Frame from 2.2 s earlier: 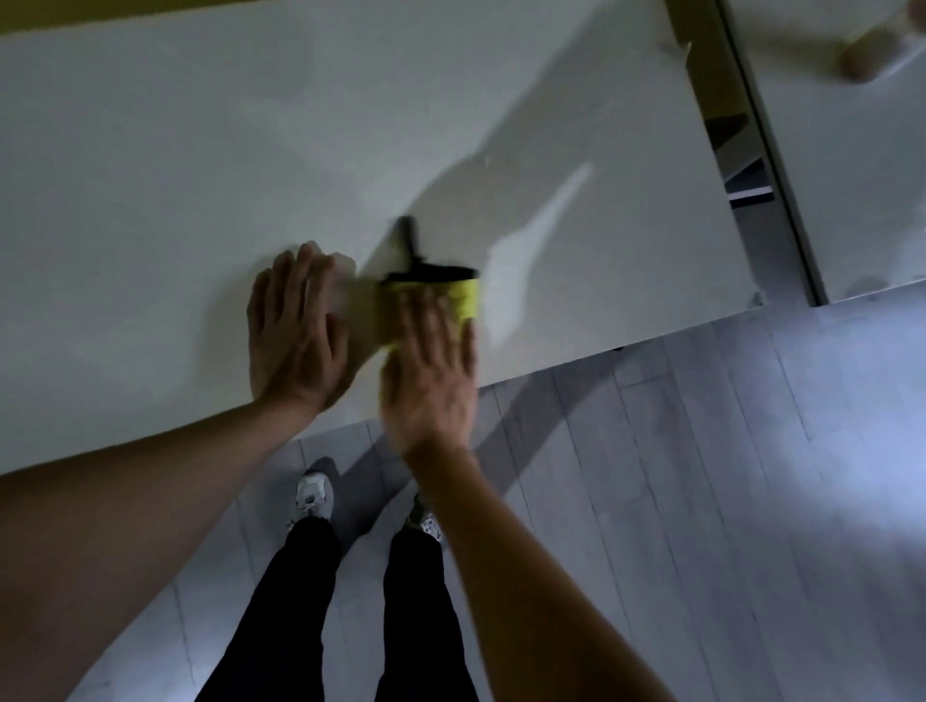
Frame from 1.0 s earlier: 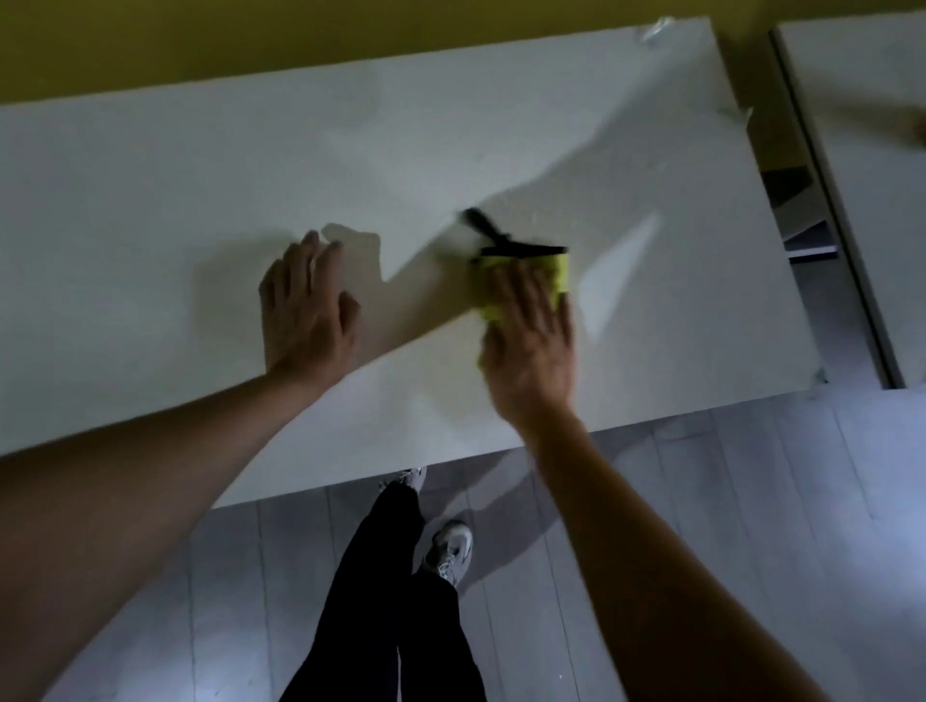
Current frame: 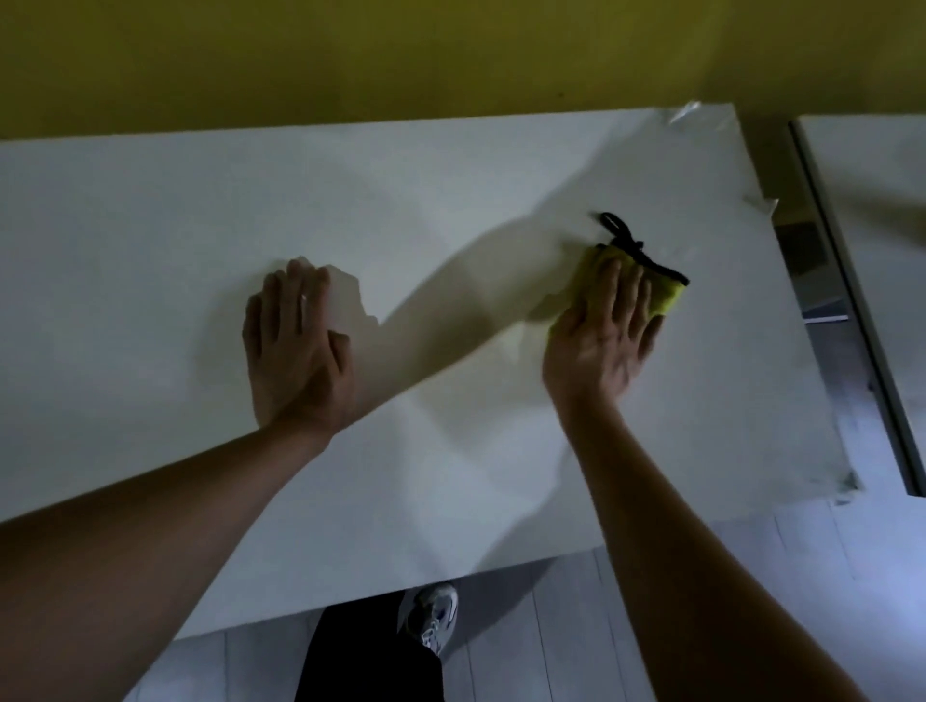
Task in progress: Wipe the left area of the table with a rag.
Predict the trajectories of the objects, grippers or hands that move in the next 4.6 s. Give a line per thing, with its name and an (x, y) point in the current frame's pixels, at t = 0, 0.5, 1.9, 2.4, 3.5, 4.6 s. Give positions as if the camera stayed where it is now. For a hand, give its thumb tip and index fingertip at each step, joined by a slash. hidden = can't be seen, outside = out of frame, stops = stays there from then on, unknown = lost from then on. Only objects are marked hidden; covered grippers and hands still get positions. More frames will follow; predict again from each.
yellow rag with black trim: (631, 288) (507, 204) (448, 111) (371, 140) (748, 123) (616, 190)
left hand: (325, 335)/(311, 267) (328, 340)/(309, 267) (334, 329)/(313, 261) (335, 330)/(313, 263) (545, 302)/(538, 243) (540, 308)/(533, 246)
right hand: (581, 303)/(621, 266) (488, 246)/(491, 198) (428, 158)/(425, 105) (364, 196)/(356, 143) (728, 134)/(741, 106) (598, 237)/(587, 195)

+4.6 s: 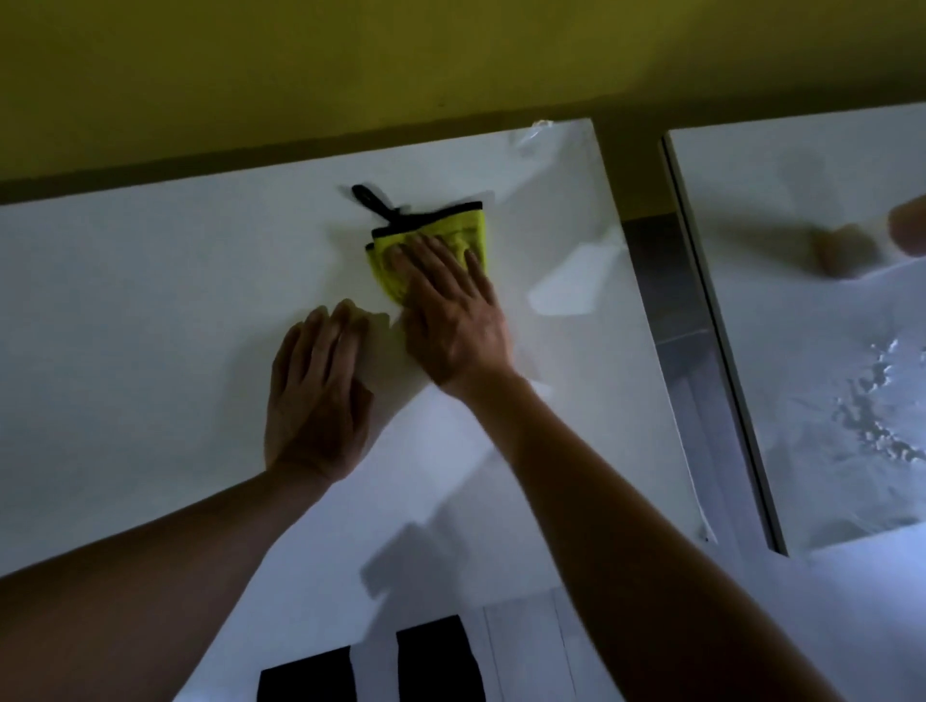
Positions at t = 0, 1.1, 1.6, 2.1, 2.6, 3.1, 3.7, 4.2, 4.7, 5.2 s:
yellow rag with black trim: (430, 249) (618, 314) (612, 349) (395, 414) (603, 409) (396, 519) (538, 518) (637, 495) (533, 418) (623, 265)
left hand: (358, 383)/(346, 315) (351, 383)/(349, 313) (351, 383)/(352, 316) (294, 494)/(281, 436) (290, 533)/(274, 464) (296, 531)/(279, 470) (289, 535)/(277, 470) (291, 533)/(279, 466) (437, 442)/(430, 392) (459, 325)/(444, 265)
right hand: (410, 304)/(402, 255) (568, 337)/(596, 292) (571, 378)/(589, 330) (354, 472)/(359, 418) (561, 424)/(589, 378) (373, 579)/(369, 522) (496, 560)/(512, 498) (603, 526)/(616, 472) (498, 478)/(495, 416) (582, 289)/(613, 239)

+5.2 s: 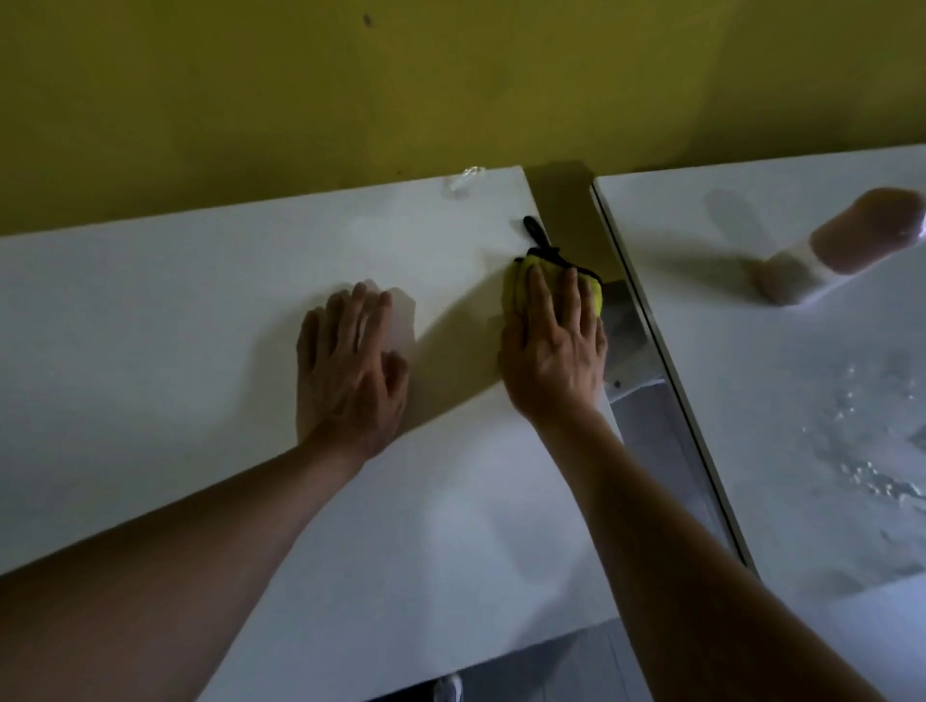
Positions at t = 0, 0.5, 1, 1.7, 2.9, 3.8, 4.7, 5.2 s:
yellow rag with black trim: (557, 290) (519, 163) (534, 201) (546, 213) (585, 317) (592, 336) (636, 547) (477, 602)
left hand: (391, 352)/(377, 294) (401, 337)/(384, 279) (401, 344)/(384, 281) (404, 342)/(386, 281) (396, 338)/(384, 278) (398, 340)/(384, 281) (227, 593)/(264, 508) (211, 596)/(259, 513)
right hand: (518, 315)/(546, 266) (510, 193)/(540, 161) (531, 214)/(554, 208) (539, 236)/(556, 231) (566, 351)/(596, 330) (578, 368)/(610, 340) (654, 554)/(689, 585) (483, 613)/(515, 637)

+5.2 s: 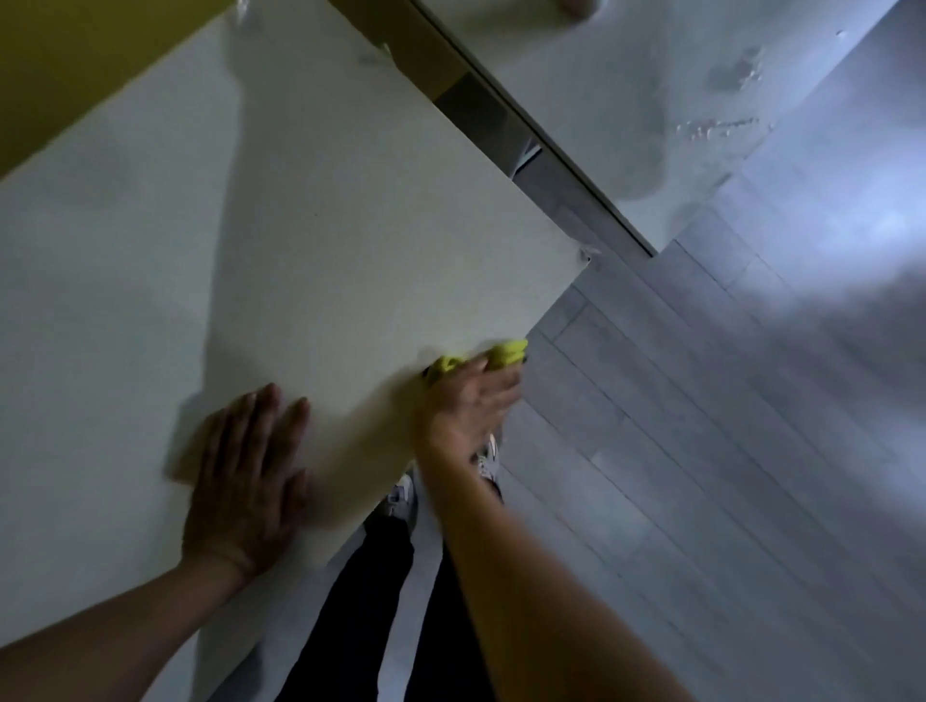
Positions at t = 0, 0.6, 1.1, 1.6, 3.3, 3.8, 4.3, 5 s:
yellow rag with black trim: (480, 360) (558, 268) (402, 450) (511, 322) (373, 487) (289, 578) (348, 510) (365, 490)
left hand: (306, 464)/(295, 403) (304, 462)/(294, 400) (301, 461)/(296, 400) (297, 460)/(296, 400) (76, 686)/(90, 610) stops
right hand: (487, 359)/(515, 367) (569, 264)/(590, 273) (398, 448)/(451, 440) (506, 330)/(552, 329) (368, 494)/(427, 479) (278, 586)/(343, 564) (338, 527)/(397, 507) (357, 505)/(414, 490)

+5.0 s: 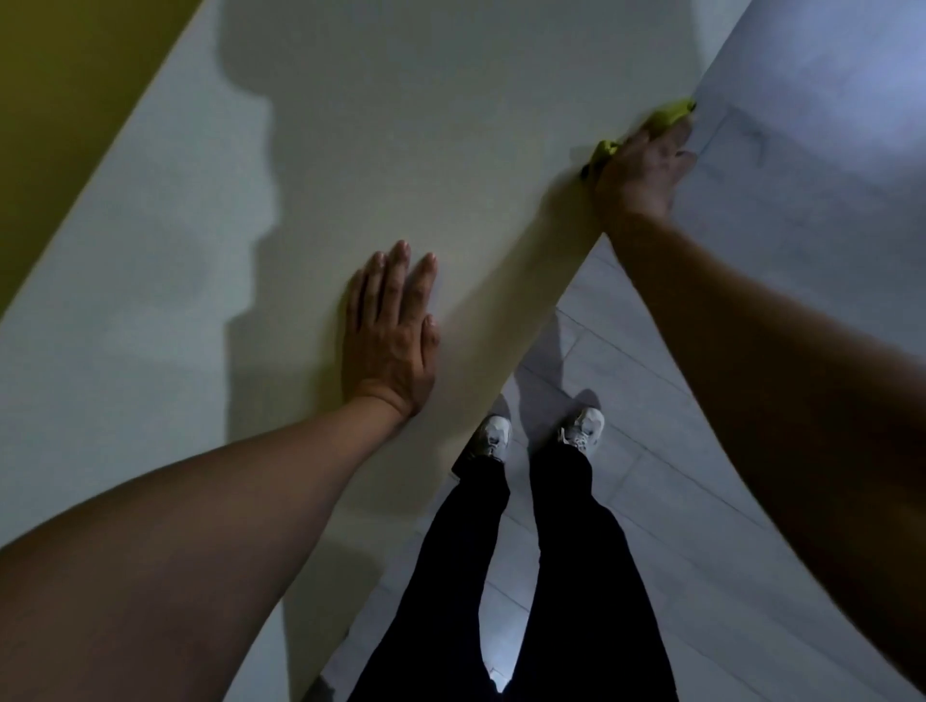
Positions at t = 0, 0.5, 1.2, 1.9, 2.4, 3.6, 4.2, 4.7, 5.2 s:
yellow rag with black trim: (642, 133) (530, 311) (597, 201) (430, 462) (444, 443) hidden (288, 690) (412, 493) outside
left hand: (428, 315)/(424, 259) (390, 377)/(385, 320) (287, 496)/(274, 439) (285, 500)/(272, 442) (283, 504)/(270, 445) unknown
right hand: (646, 134)/(693, 126) (526, 310)/(579, 292) (606, 203)/(652, 194) (428, 467)/(482, 444) (443, 453)/(497, 429) unknown

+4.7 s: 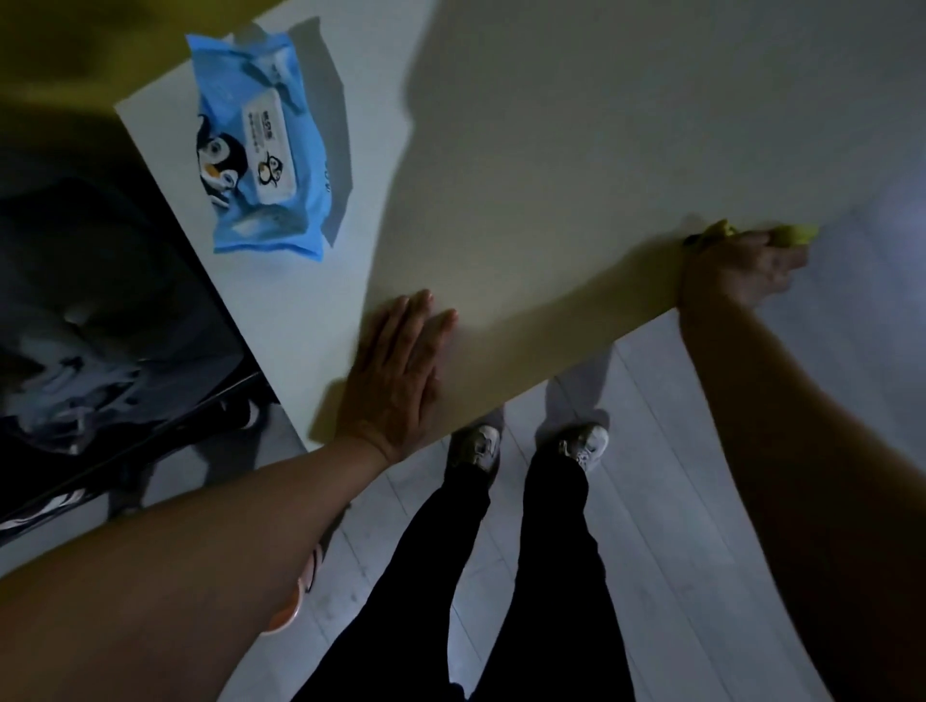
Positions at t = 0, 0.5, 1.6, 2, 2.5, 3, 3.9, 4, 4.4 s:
yellow rag with black trim: (757, 236) (499, 391) (518, 375) (540, 361) (400, 446) (354, 470) (405, 552) (455, 541) (413, 361)
left hand: (436, 363)/(444, 308) (435, 364)/(440, 312) (359, 371)/(371, 323) (359, 378)/(372, 325) (332, 388)/(356, 347) (283, 491)/(300, 435) (314, 500)/(299, 427) (322, 501)/(299, 430) (350, 472)/(289, 422)
right hand: (773, 243)/(795, 256) (499, 389)/(544, 391) (522, 378)/(564, 381) (543, 371)/(585, 372) (403, 449)/(451, 436) (351, 474)/(404, 466) (418, 517)/(432, 521) (472, 494)/(474, 508) (385, 323)/(410, 325)

